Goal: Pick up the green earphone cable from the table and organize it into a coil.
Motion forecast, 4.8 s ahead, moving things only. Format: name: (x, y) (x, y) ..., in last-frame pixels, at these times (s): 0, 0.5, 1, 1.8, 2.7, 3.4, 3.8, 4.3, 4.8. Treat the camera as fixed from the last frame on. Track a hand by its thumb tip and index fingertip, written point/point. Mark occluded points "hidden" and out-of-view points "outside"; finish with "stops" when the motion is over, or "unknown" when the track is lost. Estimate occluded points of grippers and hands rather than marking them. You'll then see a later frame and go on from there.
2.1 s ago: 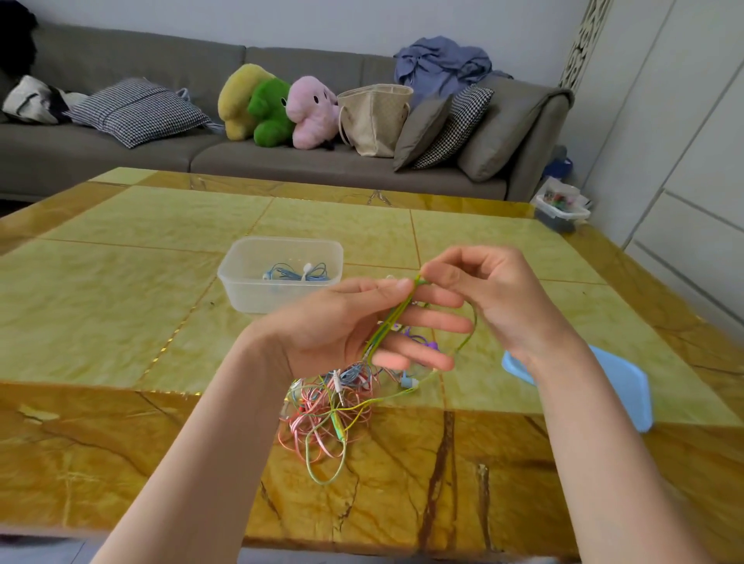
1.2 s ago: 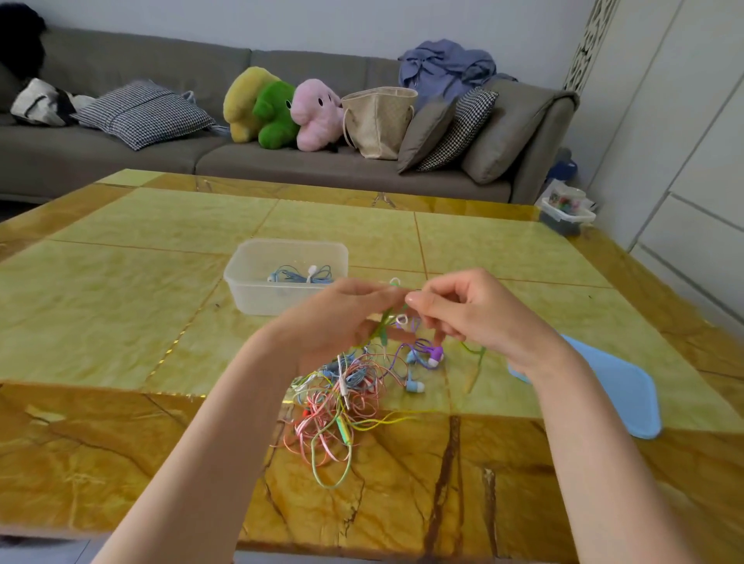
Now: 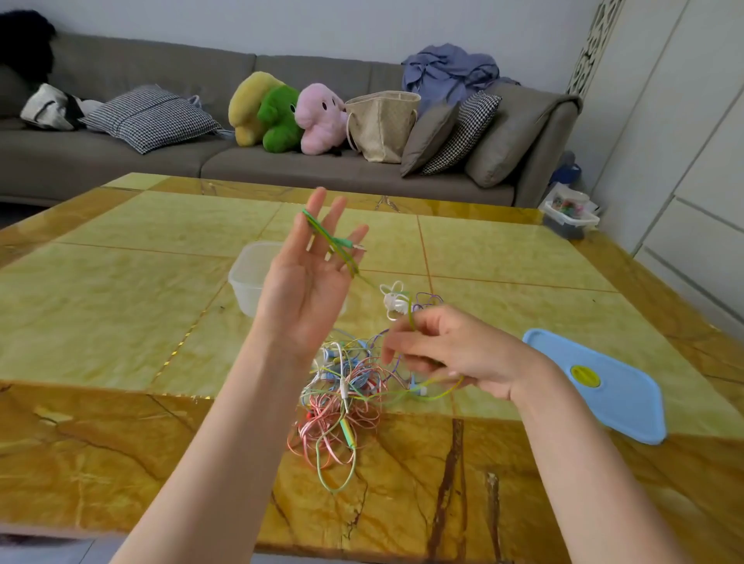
green earphone cable: (334, 244) (391, 300) (427, 306) (399, 278) (405, 311) (432, 295) (383, 260) (312, 274) (284, 276)
left hand: (310, 214)/(331, 190) (395, 274)/(416, 269) (434, 300)/(473, 318) (410, 254)/(454, 262) (415, 290)/(441, 288) (436, 285)/(475, 315) (384, 234)/(435, 219) (313, 244)/(328, 229) (288, 250)/(313, 259)
right hand: (382, 334)/(384, 358) (409, 291)/(414, 316) (455, 282)/(451, 279) (416, 283)/(451, 312) (414, 310)/(418, 320) (469, 292)/(449, 282) (407, 259)/(400, 263) (320, 338)/(320, 350) (336, 292)/(316, 295)

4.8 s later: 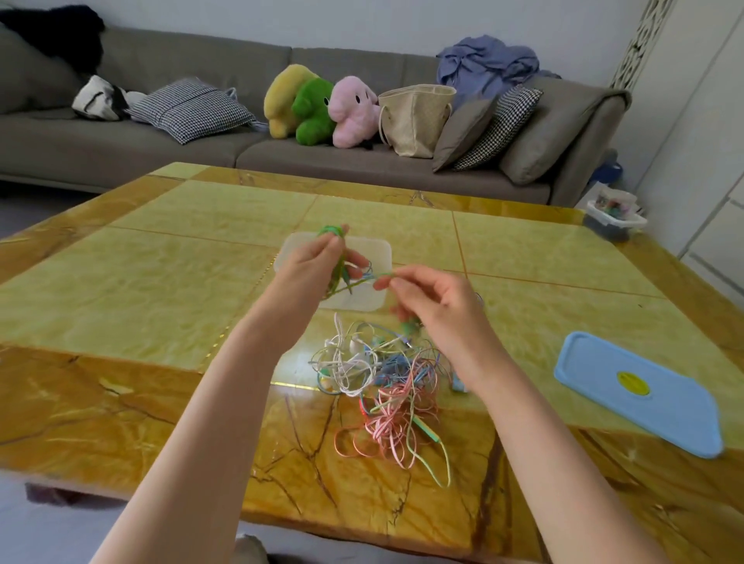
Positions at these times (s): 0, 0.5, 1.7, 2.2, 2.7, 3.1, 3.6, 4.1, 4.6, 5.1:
green earphone cable: (339, 265) (422, 291) (447, 320) (456, 336) (481, 292) (497, 289) (484, 302) (439, 315) (385, 284) (397, 277)
bunch of white cable ties: (456, 291) (456, 291) (456, 291) (456, 291) (456, 291) (456, 291) (456, 291) (456, 291) (433, 295) (450, 289)
left hand: (341, 240)/(366, 250) (425, 271)/(466, 288) (461, 289)/(460, 318) (466, 294)/(465, 329) (478, 274)/(471, 289) (487, 284)/(495, 311) (478, 298)/(487, 330) (461, 298)/(459, 314) (385, 269)/(395, 284) (393, 270)/(404, 281)
right hand: (390, 283)/(372, 285) (449, 260)/(448, 255) (472, 316)/(450, 273) (468, 336)/(453, 312) (483, 292)/(486, 289) (495, 284)/(502, 279) (478, 299)/(484, 291) (455, 289)/(456, 280) (432, 293)/(441, 306) (453, 278)/(459, 277)

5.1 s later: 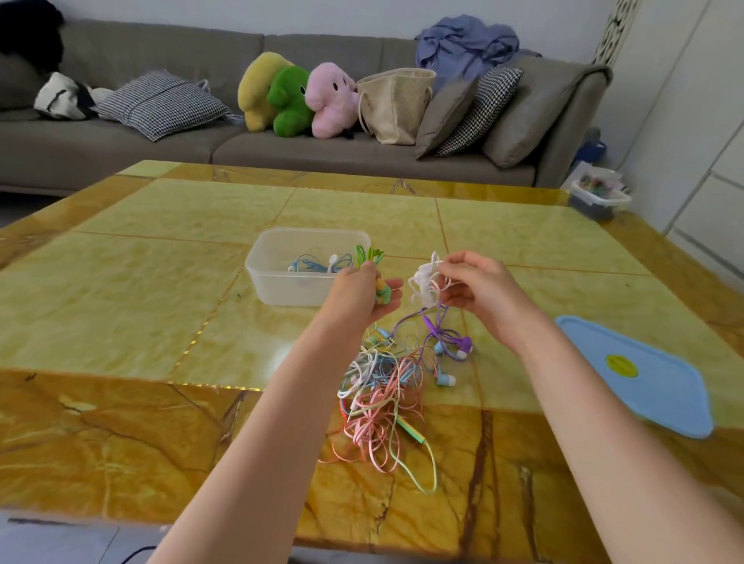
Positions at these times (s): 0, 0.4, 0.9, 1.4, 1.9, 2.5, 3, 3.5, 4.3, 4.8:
green earphone cable: (373, 271) (389, 276) (363, 264) (357, 258) (334, 263) (329, 257) (325, 252) (380, 256) (432, 312) (438, 342)
white magnetic cable tie: hidden hidden (395, 283) (396, 273) (381, 275) (377, 280) (360, 268) (406, 276) (431, 317) (451, 332)
bunch of white cable ties: (428, 281) (431, 300) (411, 300) (420, 299) (448, 253) (450, 279) (462, 280) (460, 316) stops
left hand: (369, 264)/(380, 275) (390, 268)/(402, 280) (362, 252)/(372, 265) (357, 245)/(366, 256) (333, 255)/(344, 263) (328, 247)/(335, 258) (325, 241)/(332, 252) (383, 243)/(390, 259) (435, 307)/(436, 327) (451, 327)/(451, 352)
right hand: (433, 268)/(438, 267) (423, 291)/(427, 310) (420, 306)/(425, 300) (422, 302)/(425, 286) (452, 255)/(456, 248) (422, 287)/(421, 276) (460, 273)/(455, 250) (422, 263)/(416, 263) (438, 279)/(428, 261) (425, 291)/(404, 290)

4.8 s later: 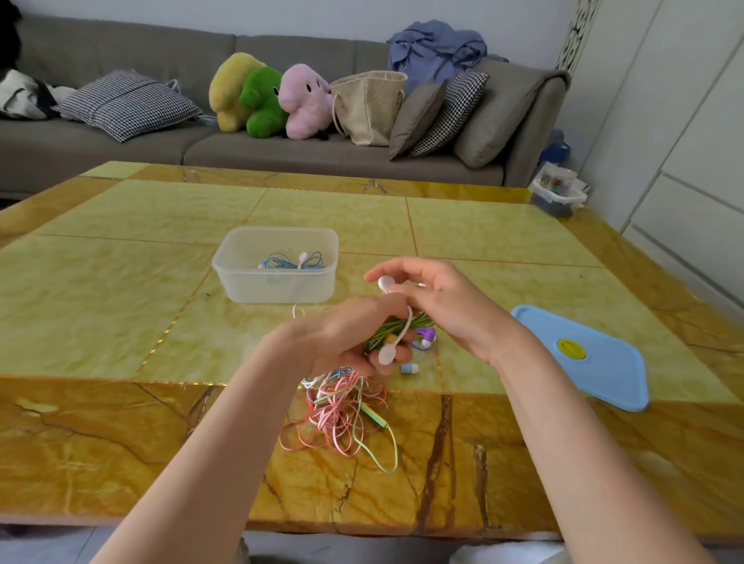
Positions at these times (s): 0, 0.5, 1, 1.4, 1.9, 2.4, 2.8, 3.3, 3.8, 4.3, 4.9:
green earphone cable: (395, 329) (393, 336) (420, 316) (380, 264) (371, 248) (373, 251) (366, 269) (358, 271) (366, 263) (373, 257) (372, 267)
white magnetic cable tie: (407, 319) (406, 329) (412, 330) (376, 286) (370, 258) (388, 259) (383, 254) (381, 261) (378, 268) (375, 253) (373, 263)
left hand: (408, 314)/(407, 338) (425, 314)/(422, 339) (436, 335)/(425, 354) (387, 266)/(387, 296) (384, 250)/(388, 256) (382, 247)/(387, 265) (375, 256)/(390, 270) (385, 260)/(378, 265) (372, 244)/(372, 261) (365, 240)/(366, 252) (371, 253)/(376, 255)
right hand: (382, 281)/(362, 281) (376, 288)/(359, 282) (401, 298)/(398, 290) (389, 289)/(387, 285) (370, 279)/(381, 269) (383, 268)/(385, 260) (381, 253)/(375, 245) (377, 259)/(379, 254) (385, 263)/(370, 246) (389, 270)/(386, 252) (381, 264)/(388, 243)

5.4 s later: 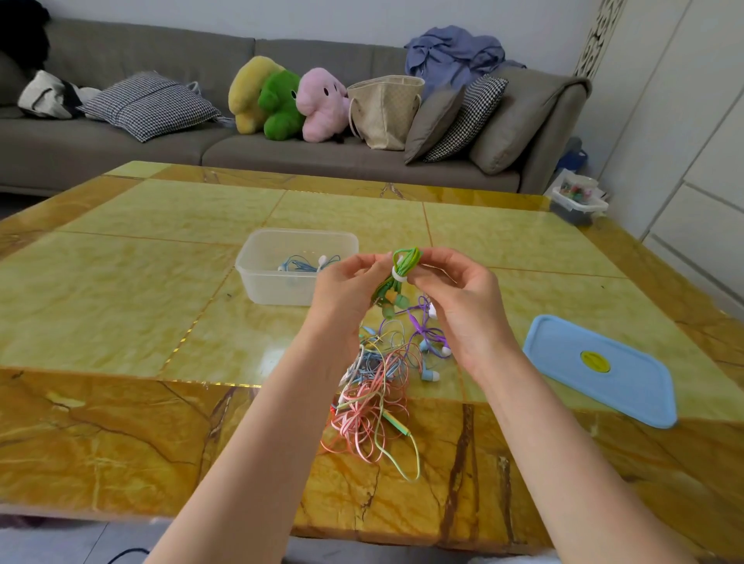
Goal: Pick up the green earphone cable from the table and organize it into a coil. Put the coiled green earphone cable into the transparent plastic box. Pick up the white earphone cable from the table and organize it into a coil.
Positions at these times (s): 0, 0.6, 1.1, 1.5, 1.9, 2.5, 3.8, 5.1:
green earphone cable: (396, 276) (398, 270) (381, 286) (309, 234) (315, 247) (325, 269) stops
white earphone cable: (356, 367) (356, 367) (356, 367) (356, 367) (356, 367) (339, 346) (294, 292) (366, 281)
white magnetic cable tie: (399, 274) (408, 261) (391, 281) (310, 222) (314, 238) (321, 263) stops
tangled pile of colorful earphones: (371, 394) (371, 394) (371, 394) (371, 394) (371, 394) (367, 387) (384, 362) (386, 377)
left hand: (396, 256)/(401, 265) (396, 265)/(401, 266) (357, 264)/(363, 258) (261, 275)/(290, 259) (292, 280)/(318, 274) (319, 336)/(343, 312) (289, 275)/(299, 267) (380, 279)/(368, 294)
right hand: (402, 269)/(408, 253) (418, 263)/(417, 243) (388, 289)/(394, 269) (311, 219)/(312, 214) (354, 254)/(341, 250) (416, 322)/(400, 316) (428, 282)/(425, 293) (377, 298)/(375, 267)

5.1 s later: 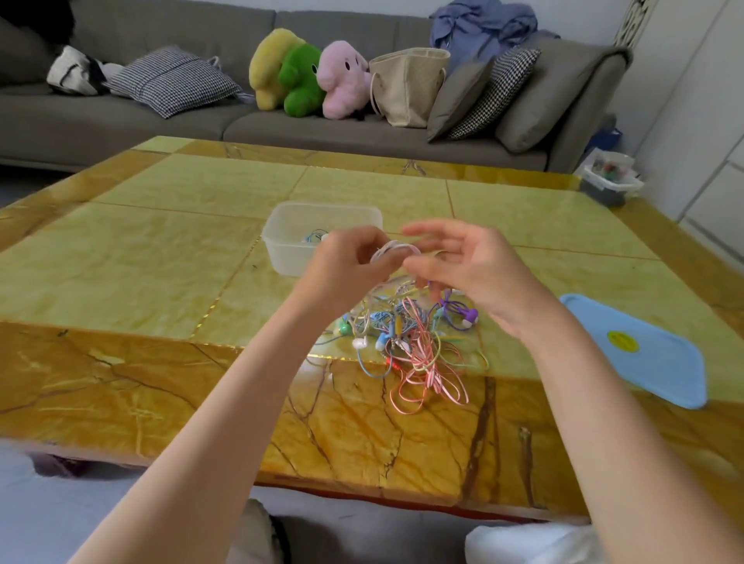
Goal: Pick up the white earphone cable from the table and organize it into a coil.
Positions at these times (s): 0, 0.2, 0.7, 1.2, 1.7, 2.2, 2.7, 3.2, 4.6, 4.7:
white earphone cable: (393, 251) (419, 239) (456, 250) (476, 231) (514, 222) (499, 247) (485, 256) (479, 255) (486, 245) (479, 247)
left hand: (408, 249)/(395, 263) (419, 262)/(406, 264) (381, 235)/(377, 268) (415, 285)/(398, 276) (344, 230)/(351, 246) (423, 307)/(449, 290) (414, 251)/(429, 278) (384, 235)/(403, 249) (360, 254)/(360, 246) (397, 247)/(400, 236)
right hand: (405, 266)/(404, 235) (440, 234)/(442, 226) (477, 246)/(477, 241) (518, 205)/(499, 215) (550, 212)/(539, 211) (516, 199)/(491, 224) (490, 202)/(459, 242) (484, 207)/(460, 245) (503, 206)/(482, 222) (488, 205)/(465, 225)

